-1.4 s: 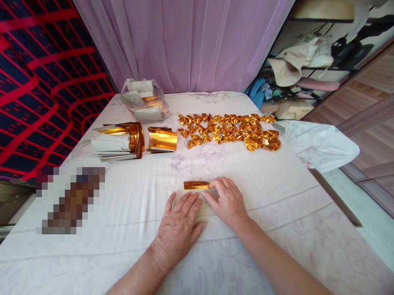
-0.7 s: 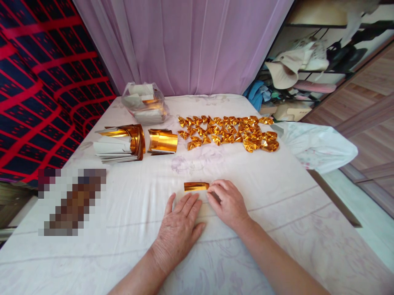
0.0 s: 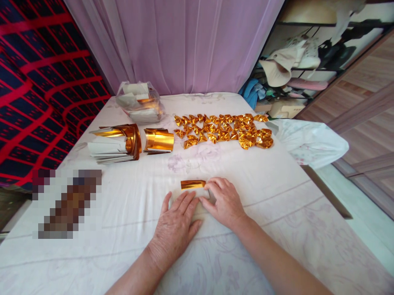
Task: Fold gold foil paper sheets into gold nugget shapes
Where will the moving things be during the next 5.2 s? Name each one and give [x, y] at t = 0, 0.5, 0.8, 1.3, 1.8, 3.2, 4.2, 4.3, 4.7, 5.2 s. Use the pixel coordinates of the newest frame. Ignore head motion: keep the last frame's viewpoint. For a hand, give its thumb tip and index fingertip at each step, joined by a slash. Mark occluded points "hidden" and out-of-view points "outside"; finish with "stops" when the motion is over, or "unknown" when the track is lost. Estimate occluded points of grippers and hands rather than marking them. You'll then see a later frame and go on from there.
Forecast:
left hand: [200, 217]/[199, 200] [201, 217]/[202, 200] [197, 220]/[197, 201] [183, 218]/[185, 203] [178, 202]/[178, 200] [185, 201]/[186, 200] [198, 210]/[193, 194] [199, 213]/[193, 193] [185, 200]/[185, 198] [178, 193]/[176, 178]
right hand: [203, 196]/[204, 191] [210, 197]/[204, 190] [210, 196]/[205, 190] [209, 195]/[204, 189] [208, 195]/[203, 189] [209, 190]/[207, 189] [201, 188]/[197, 181] [201, 190]/[196, 183] [196, 197]/[187, 192] [204, 179]/[207, 194]

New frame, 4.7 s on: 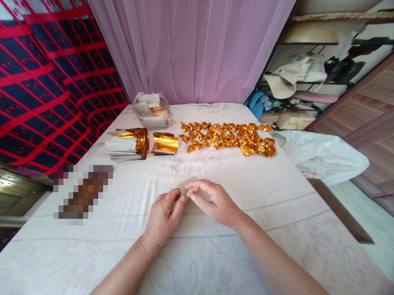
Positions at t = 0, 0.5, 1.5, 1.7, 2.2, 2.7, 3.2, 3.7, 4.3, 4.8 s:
gold foil paper sheet: [187, 188] [188, 194] [191, 198] [193, 199] [194, 199] [192, 197] stops
left hand: [183, 197]/[184, 196] [177, 190]/[177, 178] [190, 208]/[193, 199] [191, 212]/[193, 198] [191, 218]/[195, 199] [188, 215]/[191, 205] [184, 207]/[186, 208] [185, 201]/[183, 203] [190, 206]/[194, 203] [198, 219]/[199, 204]
right hand: [193, 194]/[186, 189] [202, 179]/[205, 194] [204, 198]/[200, 178] [213, 211]/[198, 202] [212, 205]/[198, 201] [208, 207]/[203, 206] [204, 207]/[202, 209] [204, 198]/[203, 202] [204, 198]/[202, 200] [205, 198]/[202, 193]

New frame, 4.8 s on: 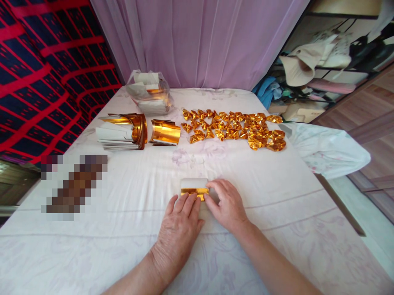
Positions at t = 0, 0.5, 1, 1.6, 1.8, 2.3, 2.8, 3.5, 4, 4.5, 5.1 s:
left hand: [200, 215]/[202, 199] [201, 216]/[200, 199] [202, 217]/[200, 200] [202, 217]/[200, 199] [201, 217]/[200, 198] [200, 216]/[201, 199] [200, 215]/[201, 199] [191, 220]/[193, 202] [179, 219]/[185, 203] [173, 214]/[179, 206] [173, 208]/[180, 195]

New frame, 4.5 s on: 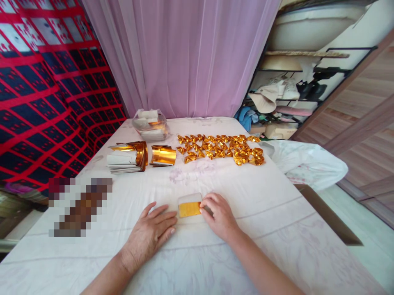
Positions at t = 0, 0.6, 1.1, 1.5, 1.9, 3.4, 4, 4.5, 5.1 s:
left hand: [172, 229]/[177, 222] [171, 224]/[178, 210] [185, 223]/[189, 220] [189, 228]/[190, 221] [189, 225]/[191, 220] [185, 241]/[191, 225] [187, 223]/[189, 217] [184, 218]/[185, 215] [185, 219]/[185, 221]
right hand: [204, 208]/[201, 209] [204, 208]/[201, 210] [203, 207]/[197, 207] [204, 206]/[200, 204] [203, 207]/[200, 210] [198, 215]/[195, 214] [193, 220]/[191, 219] [195, 216]/[194, 221] [196, 215]/[197, 221]

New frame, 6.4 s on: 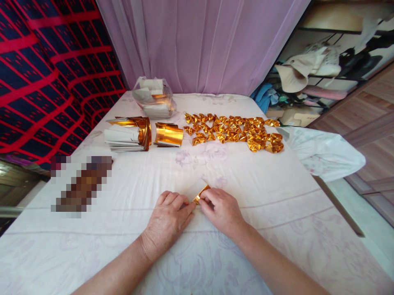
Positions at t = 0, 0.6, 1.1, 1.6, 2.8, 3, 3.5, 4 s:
left hand: [191, 212]/[196, 204] [192, 211]/[196, 206] [191, 212]/[195, 205] [190, 212]/[195, 205] [187, 209]/[188, 208] [196, 214]/[199, 206] [189, 213]/[192, 206] [199, 216]/[199, 206]

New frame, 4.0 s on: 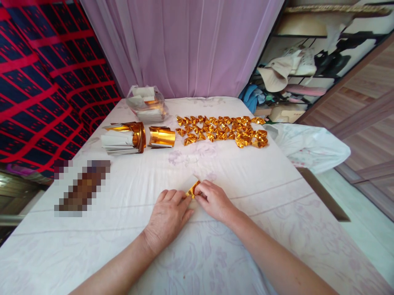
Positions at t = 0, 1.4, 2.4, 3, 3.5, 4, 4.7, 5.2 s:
left hand: [191, 209]/[191, 200] [189, 192]/[185, 192] [187, 193]/[187, 193] [186, 193]/[187, 192] [187, 194]/[187, 192] [187, 194]/[187, 194] [183, 200]/[193, 194] [186, 202]/[193, 196]

